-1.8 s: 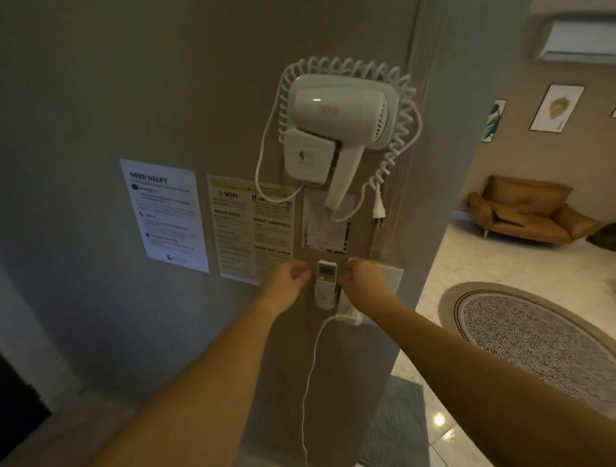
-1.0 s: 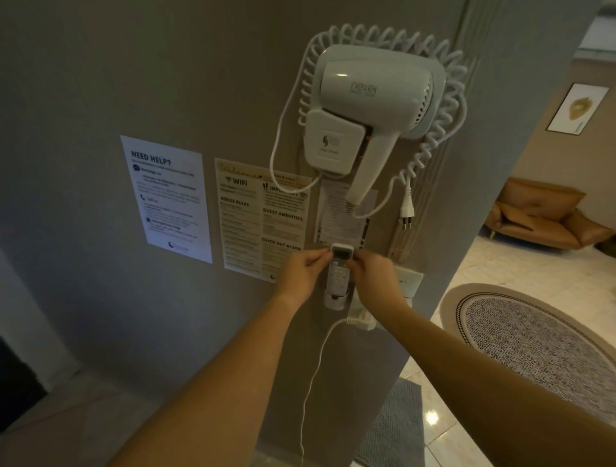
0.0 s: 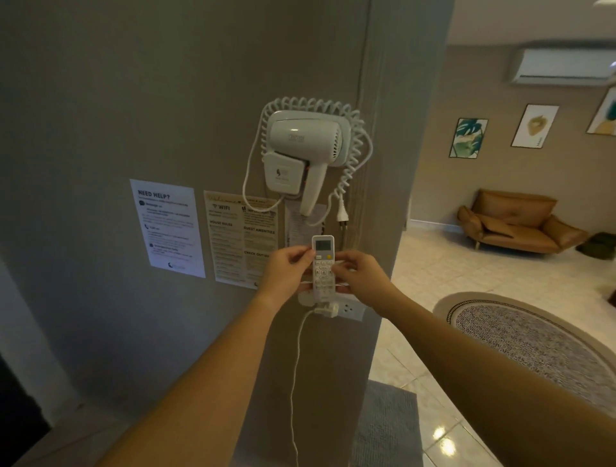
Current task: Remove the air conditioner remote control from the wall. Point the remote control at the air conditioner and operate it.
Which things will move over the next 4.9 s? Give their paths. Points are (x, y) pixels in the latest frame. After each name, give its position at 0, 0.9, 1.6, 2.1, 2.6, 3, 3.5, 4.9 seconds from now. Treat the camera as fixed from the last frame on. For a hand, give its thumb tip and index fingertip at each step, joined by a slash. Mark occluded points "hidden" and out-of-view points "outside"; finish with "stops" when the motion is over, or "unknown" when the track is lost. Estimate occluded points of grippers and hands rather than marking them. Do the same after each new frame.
white air conditioner remote control: (323, 269) (582, 271) outside outside outside outside outside outside
left hand: (312, 253)/(319, 252) (578, 256)/(571, 239) outside outside outside outside outside outside
right hand: (334, 267)/(330, 261) (601, 274)/(585, 260) outside outside outside outside outside outside

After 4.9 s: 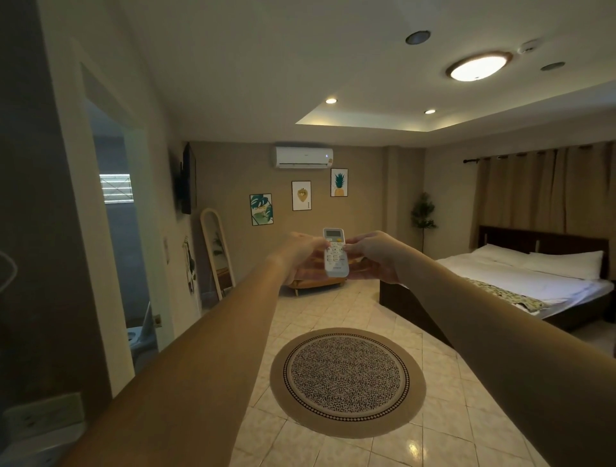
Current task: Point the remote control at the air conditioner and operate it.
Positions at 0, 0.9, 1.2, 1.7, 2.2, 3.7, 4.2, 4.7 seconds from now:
white air conditioner remote control: (335, 252) (334, 251) (334, 249) (334, 251) (336, 254) (345, 262) (330, 275) (283, 291)
left hand: (330, 245)/(330, 248) (330, 242)/(328, 246) (329, 241)/(329, 245) (329, 241)/(325, 245) (331, 248)/(328, 243) (338, 259)/(337, 247) (325, 272)/(321, 260) (276, 288)/(275, 273)
right hand: (345, 251)/(340, 249) (344, 249)/(339, 249) (344, 247)/(339, 248) (342, 249)/(339, 248) (344, 252)/(341, 244) (357, 262)/(351, 248) (344, 273)/(335, 259) (297, 290)/(288, 274)

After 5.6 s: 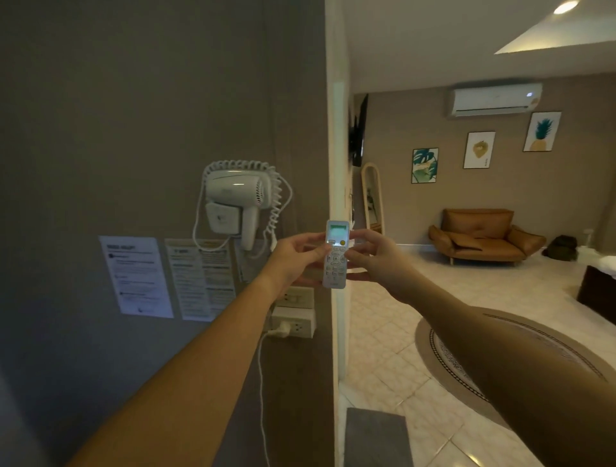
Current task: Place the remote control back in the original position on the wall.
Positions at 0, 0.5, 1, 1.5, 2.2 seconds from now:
white air conditioner remote control: (336, 254) (280, 275) (261, 289) (257, 297) (258, 306)
left hand: (330, 249)/(330, 237) (274, 272)/(276, 262) (254, 284)/(258, 277) (250, 295)/(254, 287) (252, 289)/(256, 295)
right hand: (347, 253)/(345, 240) (288, 274)/(289, 261) (267, 288)/(269, 278) (264, 297)/(263, 286) (266, 298)/(265, 296)

